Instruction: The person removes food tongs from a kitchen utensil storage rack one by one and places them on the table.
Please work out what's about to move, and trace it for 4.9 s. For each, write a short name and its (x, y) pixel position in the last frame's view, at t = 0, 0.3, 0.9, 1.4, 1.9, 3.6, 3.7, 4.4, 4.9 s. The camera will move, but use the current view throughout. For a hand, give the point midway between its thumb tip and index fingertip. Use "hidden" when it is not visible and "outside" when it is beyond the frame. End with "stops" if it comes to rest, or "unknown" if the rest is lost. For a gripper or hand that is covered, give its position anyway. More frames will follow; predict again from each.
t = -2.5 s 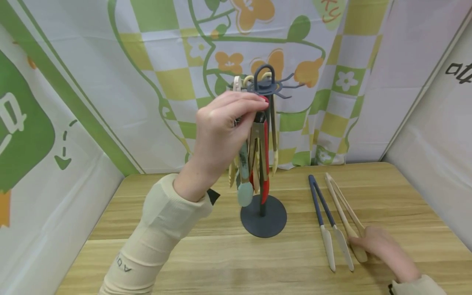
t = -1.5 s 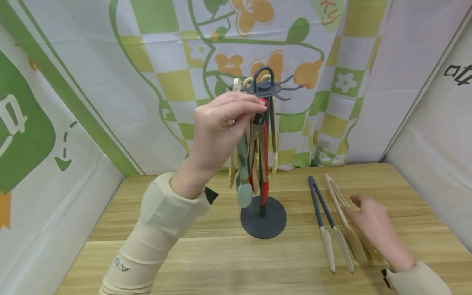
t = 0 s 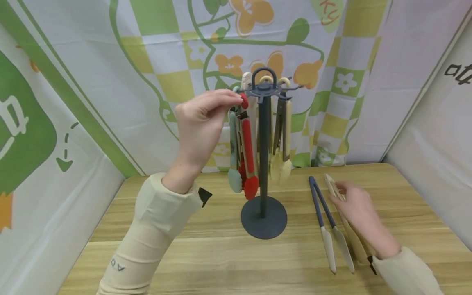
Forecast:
yellow and steel tongs: (285, 134) (285, 134) (285, 134) (285, 134) (287, 133) (287, 136) (287, 136) (290, 133) (295, 131)
right hand: (323, 187) (314, 180) (298, 167) (286, 161) (280, 157) (274, 163) (275, 162) (277, 158) (280, 157)

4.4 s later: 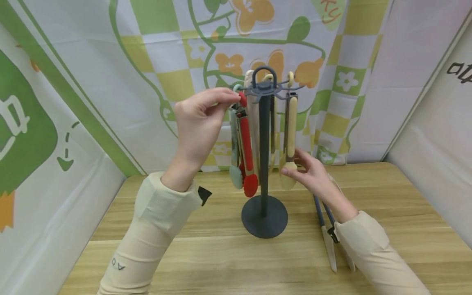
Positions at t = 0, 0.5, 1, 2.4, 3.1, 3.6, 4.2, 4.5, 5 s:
yellow and steel tongs: (291, 133) (295, 131) (303, 135) (326, 155) (339, 161) (349, 165) (362, 171) (367, 174) (369, 179)
right hand: (278, 158) (281, 156) (288, 160) (320, 176) (335, 180) (345, 184) (358, 186) (362, 188) (365, 194)

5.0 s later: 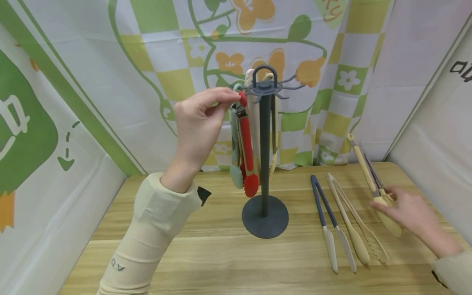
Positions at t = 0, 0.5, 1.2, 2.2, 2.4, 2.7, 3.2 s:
yellow and steel tongs: (371, 179) (373, 188) (374, 201) (373, 209) stops
right hand: (367, 194) (369, 200) (368, 211) (366, 223) stops

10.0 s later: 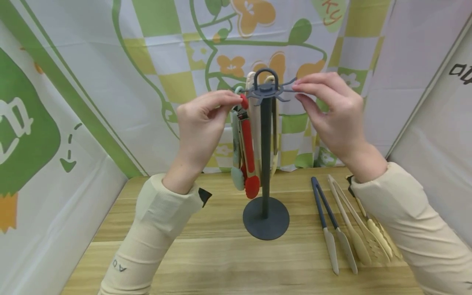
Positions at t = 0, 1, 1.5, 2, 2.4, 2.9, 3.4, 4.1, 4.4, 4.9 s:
left hand: (231, 101) (226, 109) (227, 131) (233, 152) (238, 154) (241, 149) (242, 145) (236, 144) (234, 145) (233, 146)

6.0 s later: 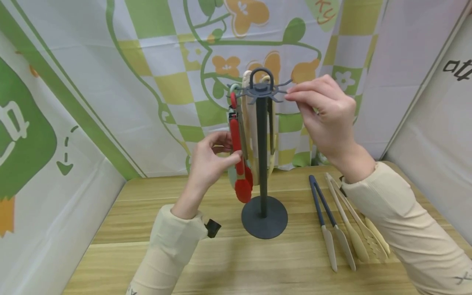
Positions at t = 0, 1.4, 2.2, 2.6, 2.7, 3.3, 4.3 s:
red and steel tongs: (237, 147) (237, 146) (232, 151) (230, 160) (228, 161) (222, 169) (215, 180)
left hand: (231, 147) (231, 144) (228, 151) (225, 159) (224, 161) (217, 169) (211, 173)

